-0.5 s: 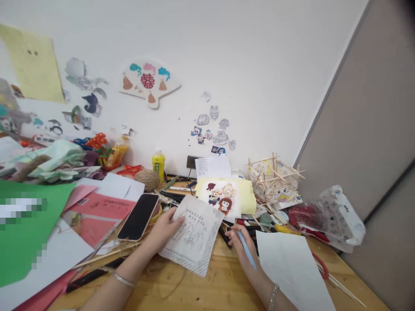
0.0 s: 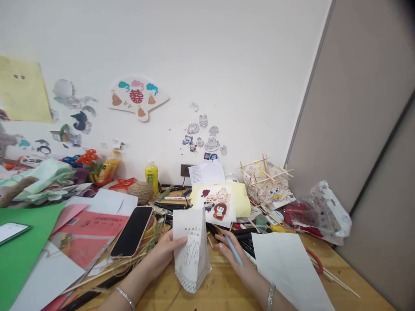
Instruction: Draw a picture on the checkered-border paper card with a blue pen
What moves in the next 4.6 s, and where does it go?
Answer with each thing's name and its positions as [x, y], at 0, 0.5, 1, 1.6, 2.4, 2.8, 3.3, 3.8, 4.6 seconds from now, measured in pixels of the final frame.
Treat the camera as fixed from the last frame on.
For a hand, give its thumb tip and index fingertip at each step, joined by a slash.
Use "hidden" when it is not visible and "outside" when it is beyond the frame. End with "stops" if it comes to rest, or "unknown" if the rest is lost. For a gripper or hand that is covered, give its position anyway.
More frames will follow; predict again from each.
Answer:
checkered-border paper card: [191, 248] [203, 245] [205, 255] [209, 243] [209, 233] [207, 227] [205, 246] [199, 277] [203, 263]
light blue pen: [232, 248] [248, 247] [250, 244] [252, 242] [254, 239] [254, 241] [255, 248] [255, 255] [242, 268]
left hand: [190, 239]/[193, 232] [189, 231]/[192, 230] [193, 233]/[193, 236] [192, 235]/[194, 232] [199, 290]/[214, 263] [198, 240]/[204, 236] [191, 245]/[192, 230] [186, 255]/[195, 233] [210, 273]/[209, 265]
right hand: [222, 243]/[220, 232] [227, 235]/[225, 239] [233, 233]/[228, 225] [232, 233]/[231, 232] [235, 229]/[234, 228] [234, 230]/[232, 227] unknown

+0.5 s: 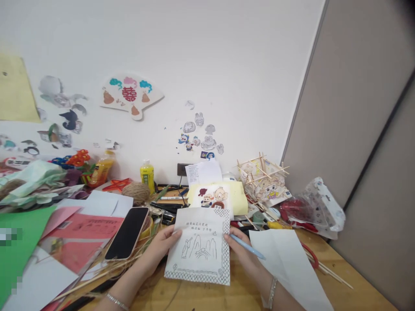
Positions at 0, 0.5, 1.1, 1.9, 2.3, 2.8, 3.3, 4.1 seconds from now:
checkered-border paper card: [200, 245] [202, 256] [206, 243] [206, 233] [204, 226] [202, 246] [196, 277] [200, 264]
light blue pen: [245, 245] [247, 243] [249, 240] [251, 237] [251, 239] [252, 246] [252, 253] [239, 266]
left hand: [186, 231]/[188, 230] [189, 234]/[190, 236] [189, 236]/[191, 232] [196, 291]/[211, 263] [194, 240]/[201, 236] [188, 245]/[189, 231] [182, 256]/[192, 234] [208, 273]/[206, 265]
right hand: [225, 235]/[222, 238] [230, 232]/[225, 224] [229, 232]/[228, 231] [232, 228]/[231, 227] [231, 229]/[229, 226] unknown

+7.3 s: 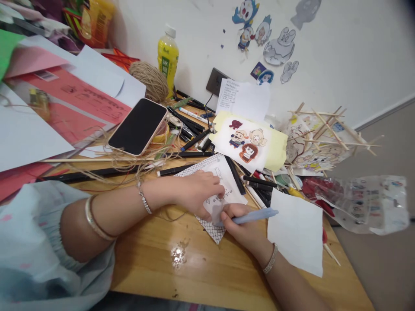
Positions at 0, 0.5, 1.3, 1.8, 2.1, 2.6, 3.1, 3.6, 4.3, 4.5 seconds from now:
light blue pen: [250, 217] [249, 219] [251, 219] [250, 219] [250, 219] [249, 221] [250, 220] [263, 212] [250, 222] [249, 224]
left hand: [209, 221]/[220, 201] [209, 220]/[220, 200] [208, 221]/[220, 200] [208, 221]/[219, 201] [208, 221]/[220, 201] [208, 221]/[220, 201] [207, 221]/[220, 201] [205, 221]/[217, 201] [207, 224]/[210, 201] [207, 228]/[210, 201]
right hand: [222, 214]/[236, 226] [221, 214]/[235, 226] [222, 212]/[233, 226] [222, 212]/[235, 224] [221, 213]/[235, 226] [219, 214]/[231, 227] [221, 212]/[233, 226] [231, 204]/[234, 220] [221, 216]/[234, 229] [221, 218]/[233, 230]

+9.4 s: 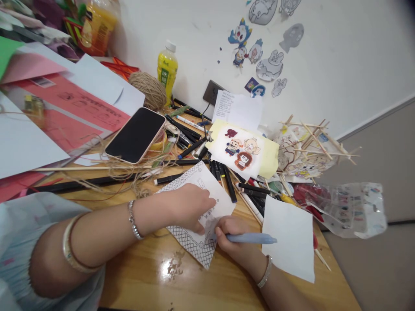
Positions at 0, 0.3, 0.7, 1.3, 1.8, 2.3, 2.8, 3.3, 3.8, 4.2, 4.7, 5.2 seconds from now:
light blue pen: [246, 238] [246, 239] [247, 238] [246, 234] [245, 236] [247, 235] [246, 236] [248, 232] [246, 233] [245, 232] [245, 232] [258, 224]
left hand: [201, 232]/[205, 211] [200, 232]/[205, 212] [199, 233]/[203, 212] [206, 230]/[199, 215] [205, 230]/[200, 215] [205, 230]/[200, 215] [205, 230]/[200, 214] [205, 230]/[199, 214] [207, 225]/[199, 214] stops
right hand: [217, 227]/[229, 241] [217, 227]/[229, 241] [219, 225]/[229, 240] [218, 226]/[229, 240] [216, 225]/[228, 239] [219, 224]/[229, 238] [219, 225]/[228, 239] [221, 222]/[230, 235] [219, 222]/[228, 236] [221, 220]/[229, 234] [220, 222]/[230, 235] [231, 209]/[232, 222]

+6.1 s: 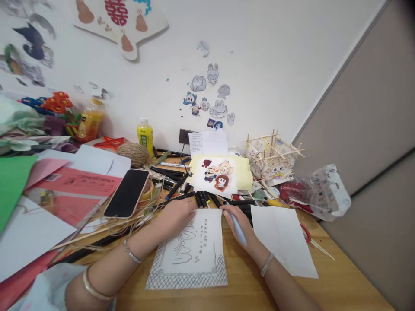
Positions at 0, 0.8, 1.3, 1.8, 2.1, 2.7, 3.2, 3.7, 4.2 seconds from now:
checkered-border paper card: [189, 247] [192, 257] [190, 263] [190, 266] [190, 266] [190, 266] [190, 266] [189, 268] [189, 270]
left hand: [192, 211]/[193, 217] [205, 244]/[200, 239] [208, 242]/[201, 240] [208, 242]/[201, 241] [208, 242]/[201, 241] [208, 241]/[201, 241] [208, 241]/[201, 241] [207, 245]/[200, 246] [207, 245]/[200, 246]
right hand: [225, 212]/[220, 211] [221, 218]/[217, 217] [216, 228]/[225, 238] stops

